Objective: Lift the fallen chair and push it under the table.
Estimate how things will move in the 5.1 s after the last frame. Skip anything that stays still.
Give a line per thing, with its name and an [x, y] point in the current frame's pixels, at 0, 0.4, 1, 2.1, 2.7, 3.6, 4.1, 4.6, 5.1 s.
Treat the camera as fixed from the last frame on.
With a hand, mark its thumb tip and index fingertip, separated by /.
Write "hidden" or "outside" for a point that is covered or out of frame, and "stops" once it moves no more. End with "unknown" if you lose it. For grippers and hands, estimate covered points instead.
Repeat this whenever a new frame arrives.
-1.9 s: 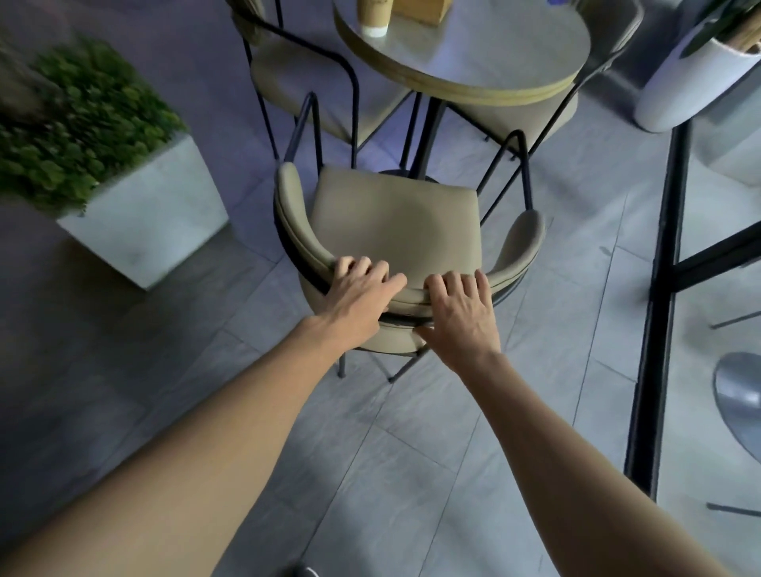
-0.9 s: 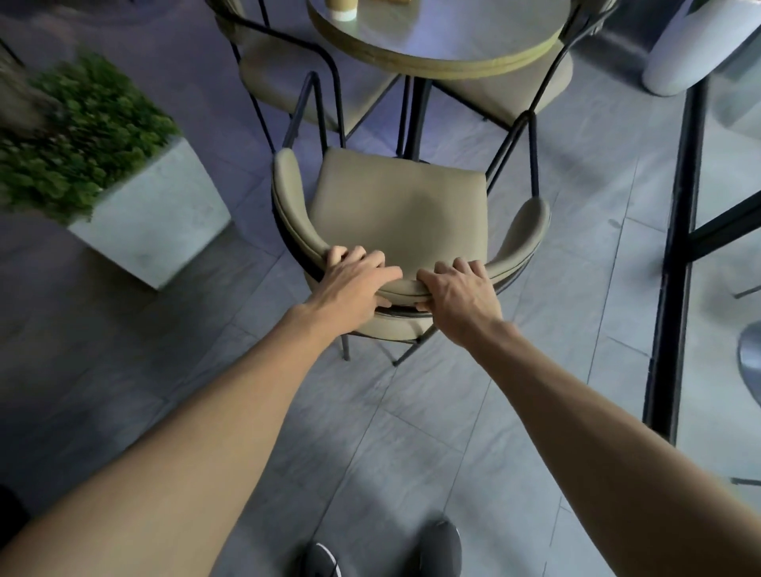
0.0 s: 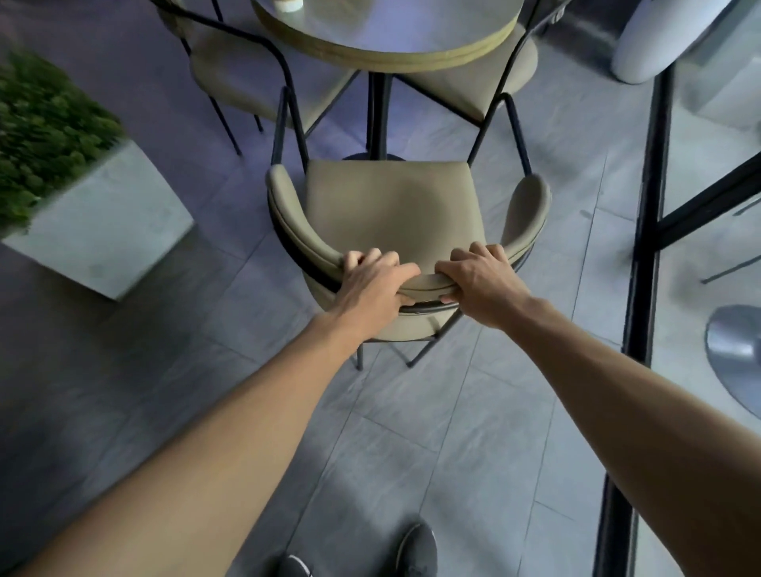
beige padded armchair with black frame: [398, 226] [414, 205] [418, 183] [420, 183] [425, 187] [428, 193] [429, 192] [431, 202] [434, 189]
left hand: [414, 293]/[416, 279] [451, 259]/[450, 245] [457, 224]/[459, 211] [471, 225]/[459, 210] [478, 232]/[467, 218] [497, 241]/[472, 226] [481, 242]/[460, 224] [490, 248]/[463, 236] [534, 145]/[503, 125]
right hand: [439, 289]/[436, 277] [477, 258]/[474, 240] [491, 225]/[487, 205] [501, 216]/[483, 216] [508, 221]/[490, 224] [518, 227]/[500, 228] [501, 234]/[500, 220] [508, 243]/[507, 232] [539, 165]/[537, 133]

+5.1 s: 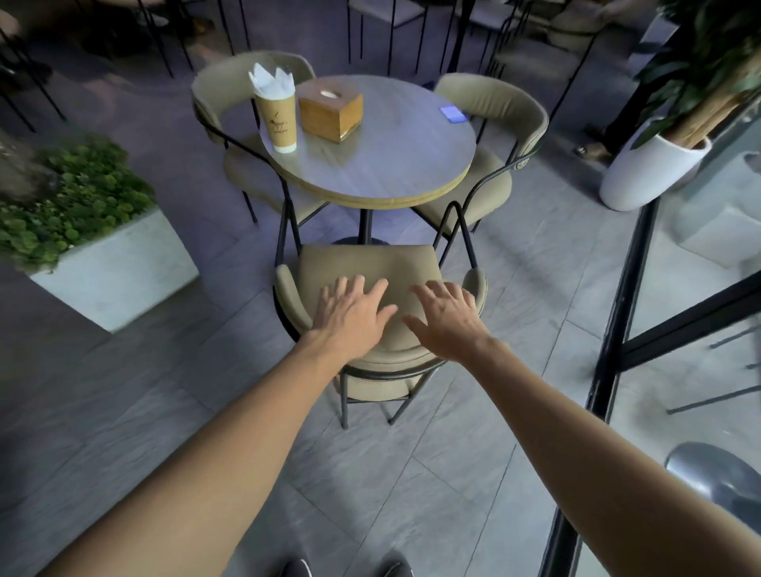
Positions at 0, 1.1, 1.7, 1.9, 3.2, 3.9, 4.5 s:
beige padded armchair with black frame: [490, 155] [490, 155] [490, 155] [490, 155] [490, 155] [480, 143] [492, 147]
left hand: [393, 302]/[382, 279] [625, 145]/[595, 137] [630, 87]/[609, 85] [620, 74]/[599, 76] [540, 77]/[527, 99] [543, 113]/[530, 114] [562, 121]/[548, 120]
right hand: [401, 315]/[413, 287] [635, 156]/[632, 129] [642, 90]/[635, 74] [633, 74]/[625, 60] [532, 79]/[521, 88] [519, 102]/[508, 100] [537, 111]/[528, 112]

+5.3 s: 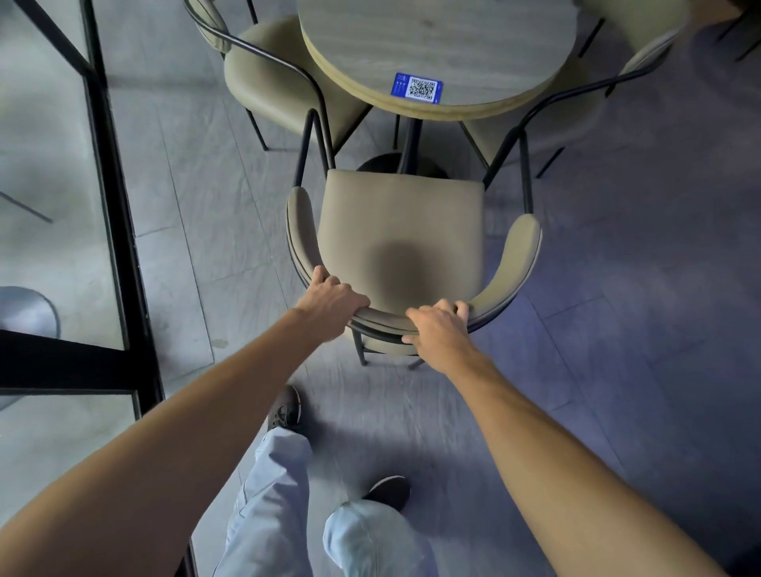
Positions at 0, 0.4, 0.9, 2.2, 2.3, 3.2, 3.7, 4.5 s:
beige padded armchair with black frame: [404, 247] [401, 241] [406, 245] [408, 243] [407, 243] [407, 250] [407, 253] [426, 258]
left hand: [331, 308]/[353, 314] [330, 299]/[359, 296] [336, 310]/[373, 301] [376, 315]/[388, 295] [376, 315]/[383, 300] [371, 322]/[386, 307] [388, 323]/[384, 290] [604, 144]/[567, 126]
right hand: [405, 330]/[414, 324] [399, 321]/[410, 316] [416, 329]/[423, 326] [415, 322]/[424, 306] [413, 324]/[423, 306] [416, 332]/[422, 313] [411, 333]/[420, 291] [584, 183]/[594, 118]

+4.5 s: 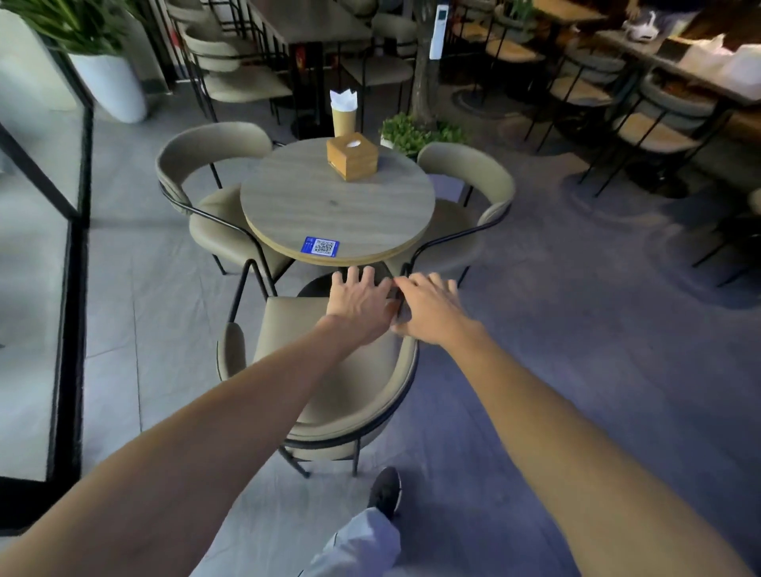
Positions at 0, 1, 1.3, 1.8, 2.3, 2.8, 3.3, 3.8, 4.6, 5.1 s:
beige padded armchair with black frame: [458, 214] [458, 214] [458, 214] [458, 214] [454, 204] [445, 211] [450, 206] [445, 202] [442, 197] [441, 195]
left hand: [396, 300]/[382, 287] [558, 197]/[543, 191] [549, 187]/[532, 179] [523, 165]/[511, 171] [520, 174]/[512, 184] [508, 180]/[500, 184] [508, 177]/[503, 178] [499, 171]/[495, 171] [494, 165]/[491, 168] [490, 165]/[486, 168]
right hand: [393, 323]/[397, 283] [567, 211]/[557, 189] [556, 191]/[541, 173] [532, 158]/[514, 156] [514, 158]/[504, 166] [496, 167]/[489, 175] [498, 164]/[493, 170] [487, 157]/[481, 166] [480, 160]/[474, 168] [477, 158]/[471, 167]

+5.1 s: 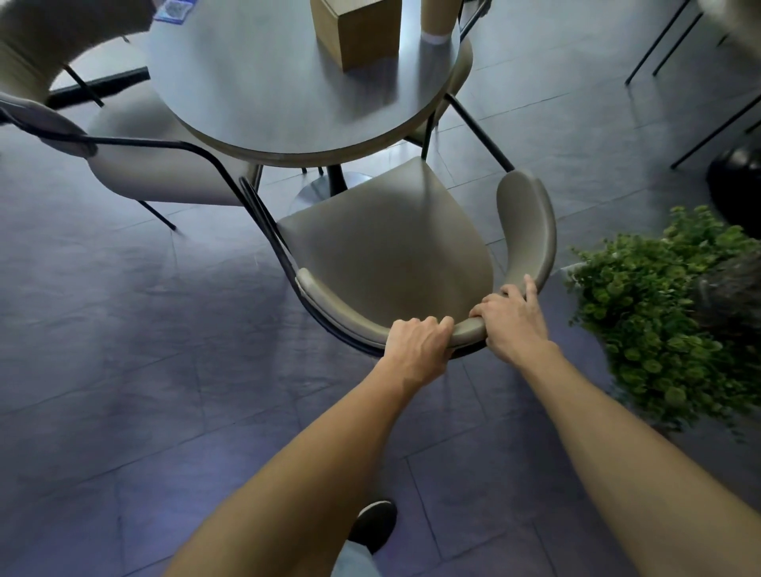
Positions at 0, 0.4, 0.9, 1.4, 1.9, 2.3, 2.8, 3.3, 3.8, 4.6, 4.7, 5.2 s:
left hand: [453, 341]/[442, 330] [450, 351]/[432, 336] [388, 329]/[367, 314] [3, 322]/[24, 284] outside outside outside outside outside outside outside outside
right hand: [488, 319]/[468, 310] [486, 329]/[469, 316] [395, 335]/[389, 290] [107, 362]/[126, 274] outside outside outside outside outside outside outside outside

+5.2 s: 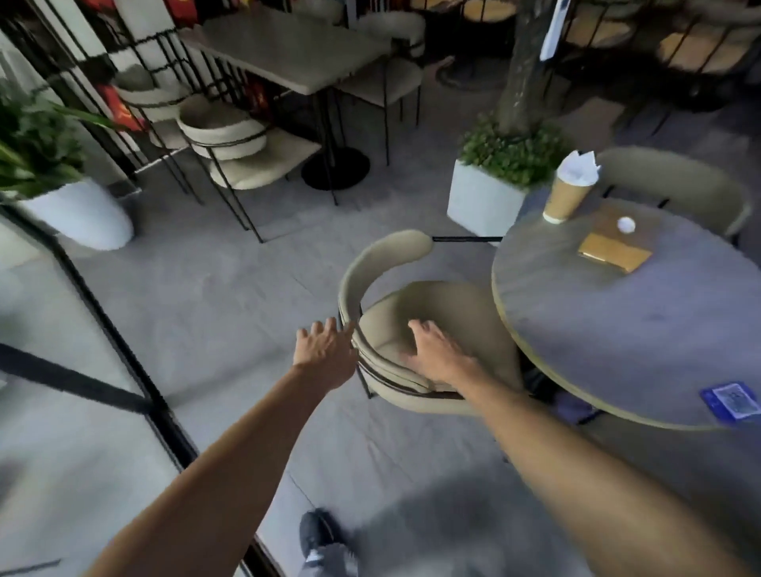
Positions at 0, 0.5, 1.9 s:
beige padded armchair with black frame: [428, 327] [428, 327] [413, 322]
left hand: [359, 348]/[353, 320] [396, 262]/[402, 254] [334, 299]/[353, 299]
right hand: [398, 352]/[413, 329] [398, 298]/[425, 287] [351, 333]/[353, 325]

